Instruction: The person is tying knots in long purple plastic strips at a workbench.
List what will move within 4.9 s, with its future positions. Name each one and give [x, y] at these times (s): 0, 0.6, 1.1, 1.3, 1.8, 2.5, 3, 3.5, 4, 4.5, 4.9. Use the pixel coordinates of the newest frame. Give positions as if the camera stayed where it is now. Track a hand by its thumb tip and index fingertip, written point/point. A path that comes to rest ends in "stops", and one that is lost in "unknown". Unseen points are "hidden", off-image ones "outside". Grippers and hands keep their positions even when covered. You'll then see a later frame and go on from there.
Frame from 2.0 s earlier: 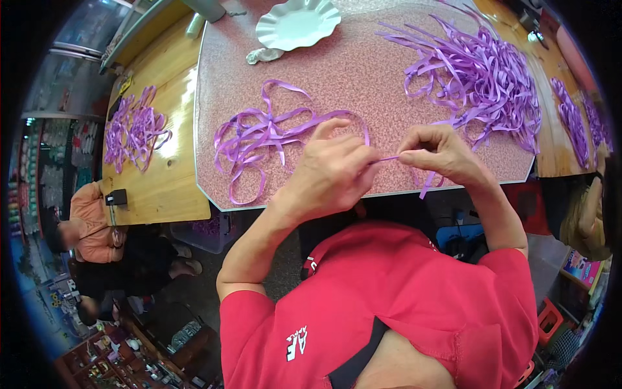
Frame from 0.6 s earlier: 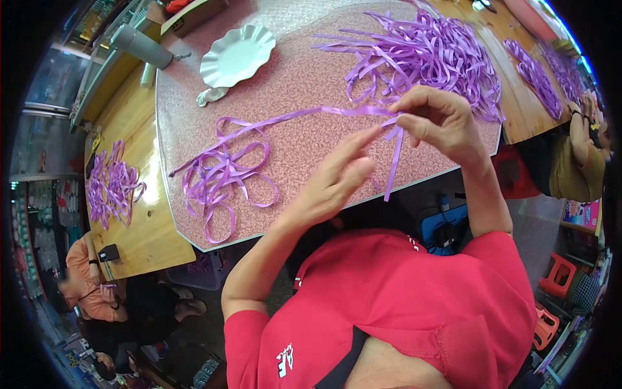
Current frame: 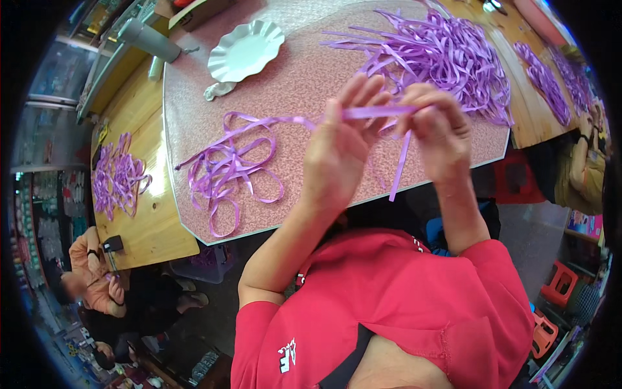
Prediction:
long purple plastic strip: [355, 113] [306, 118] [306, 125] [314, 115] [307, 126] [310, 126] [311, 125] [315, 127] stops
left hand: [327, 98]/[366, 75] [241, 124]/[256, 109] [311, 133]/[317, 123] [310, 133]/[312, 117] [292, 133]/[296, 127] [301, 133]/[299, 123] [308, 136]/[308, 126] [313, 136]/[311, 130] [319, 138]/[317, 132] [317, 133]/[315, 125] [300, 128]/[315, 121]
right hand: [431, 113]/[417, 103] [485, 71]/[475, 60] [306, 133]/[299, 122] [315, 126]/[311, 117] [325, 128]/[315, 115] [318, 129]/[306, 117] [321, 127]/[310, 115] [325, 129]/[315, 121] [331, 126]/[324, 117] [328, 129]/[321, 121] [328, 123]/[320, 118]

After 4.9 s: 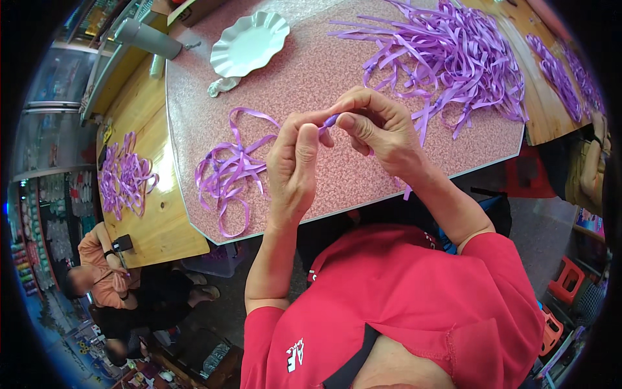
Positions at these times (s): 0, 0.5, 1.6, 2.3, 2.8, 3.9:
long purple plastic strip: [329, 122] [324, 132] [321, 129] [250, 143] [254, 163] hidden
long purple plastic strip: hidden hidden hidden [415, 81] [435, 104] [461, 62]
left hand: [312, 126]/[327, 117] [316, 130]/[319, 140] [289, 119]/[324, 138] [187, 165]/[189, 152] [242, 155]/[224, 135] [397, 76]/[400, 83]
right hand: [342, 120]/[333, 115] [335, 133]/[325, 125] [336, 127]/[326, 125] [423, 82]/[418, 69] [447, 99]/[446, 91] [534, 69]/[530, 58]

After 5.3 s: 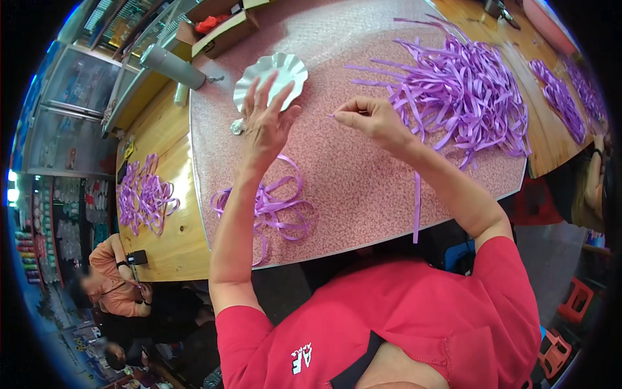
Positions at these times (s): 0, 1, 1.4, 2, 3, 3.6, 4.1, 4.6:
long purple plastic strip: [336, 116] [324, 142] [328, 139] [319, 149] [324, 163] [330, 169] [327, 171] [324, 170]
left hand: [301, 110]/[292, 85] [322, 133]/[323, 149] [321, 136]/[327, 151] [305, 160]/[306, 159] [304, 180]/[306, 174] [330, 180]/[325, 176] [314, 175]/[319, 171] [324, 177]/[322, 165]
right hand: [336, 116]/[340, 119] [330, 142]/[329, 141] [331, 144]/[329, 139] [334, 145]/[329, 137] [339, 158]/[337, 151] [333, 163]/[336, 171] [331, 174]/[330, 171] [339, 173]/[331, 168]

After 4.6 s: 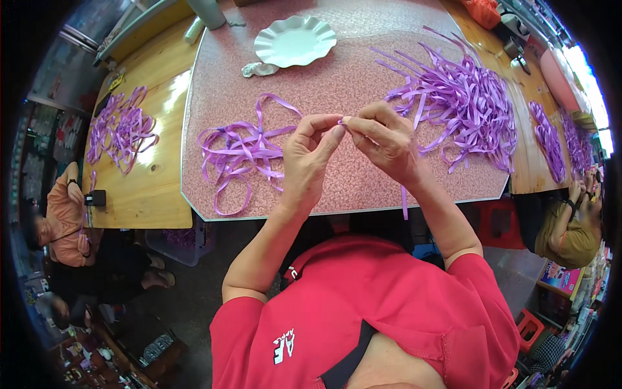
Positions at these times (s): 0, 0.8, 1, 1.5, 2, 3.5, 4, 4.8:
long purple plastic strip: [342, 123] [354, 119] [353, 120] [352, 117] [351, 118] [350, 119] [358, 118] [356, 120]
left hand: [341, 129]/[340, 118] [347, 126]/[344, 114] [344, 127]/[348, 120] [349, 126]/[344, 121] [348, 127]/[348, 125] [346, 122]/[345, 121] [352, 123]/[351, 123] [354, 129]/[349, 124]
right hand: [354, 130]/[351, 122] [362, 118]/[356, 122] [364, 118]/[357, 121] [359, 117]/[353, 119] [362, 117]/[357, 125] [358, 118]/[354, 118] [369, 117]/[361, 122] [362, 119]/[357, 120]

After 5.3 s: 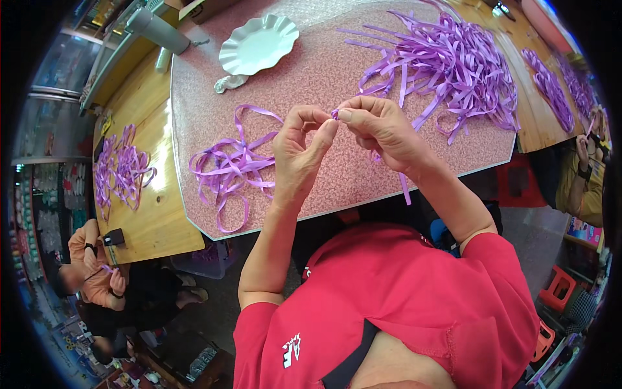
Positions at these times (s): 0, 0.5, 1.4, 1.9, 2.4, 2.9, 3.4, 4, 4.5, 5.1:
long purple plastic strip: [335, 114] [329, 119] [320, 123] [321, 121] [341, 127] [338, 144] [375, 122] [352, 134] [357, 130] [340, 123]
left hand: [333, 123]/[328, 119] [324, 122]/[321, 121] [308, 122]/[311, 117] [311, 122]/[314, 115] [339, 137]/[342, 113] [326, 148]/[324, 145] [278, 135]/[280, 126] [331, 122]/[338, 149] [338, 144]/[340, 144] [333, 131]/[326, 124]
right hand: [343, 112]/[339, 116] [337, 113]/[333, 120] [333, 126]/[329, 124] [333, 124]/[330, 120] [343, 130]/[341, 134] [351, 148]/[357, 148] [386, 125]/[391, 129] [372, 135]/[378, 137] [376, 123]/[378, 124] [348, 128]/[345, 128]

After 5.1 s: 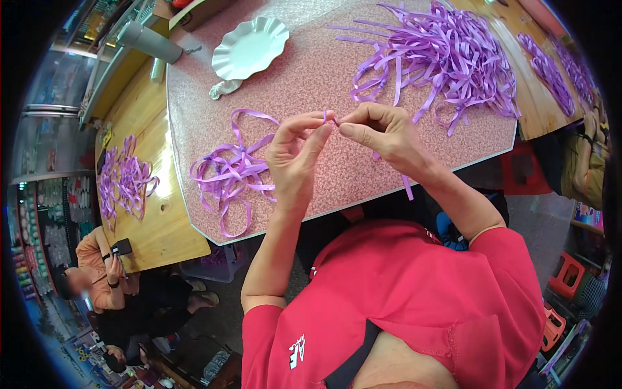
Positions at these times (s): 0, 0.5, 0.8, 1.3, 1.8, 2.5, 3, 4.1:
long purple plastic strip: [335, 122] [332, 122] [328, 121] [322, 130] [319, 123] [328, 115] [328, 115] [341, 128]
left hand: [328, 131]/[321, 125] [331, 138]/[330, 135] [330, 137]/[323, 134] [305, 120]/[318, 119] [319, 129]/[313, 121] [322, 126]/[316, 117] [328, 127]/[319, 122] [338, 134]/[331, 129]
right hand: [344, 127]/[341, 127] [335, 118]/[345, 133] [332, 123]/[331, 128] [334, 135]/[329, 127] [335, 130]/[329, 122] [333, 115]/[328, 119] [335, 111]/[331, 116] [345, 134]/[342, 130]

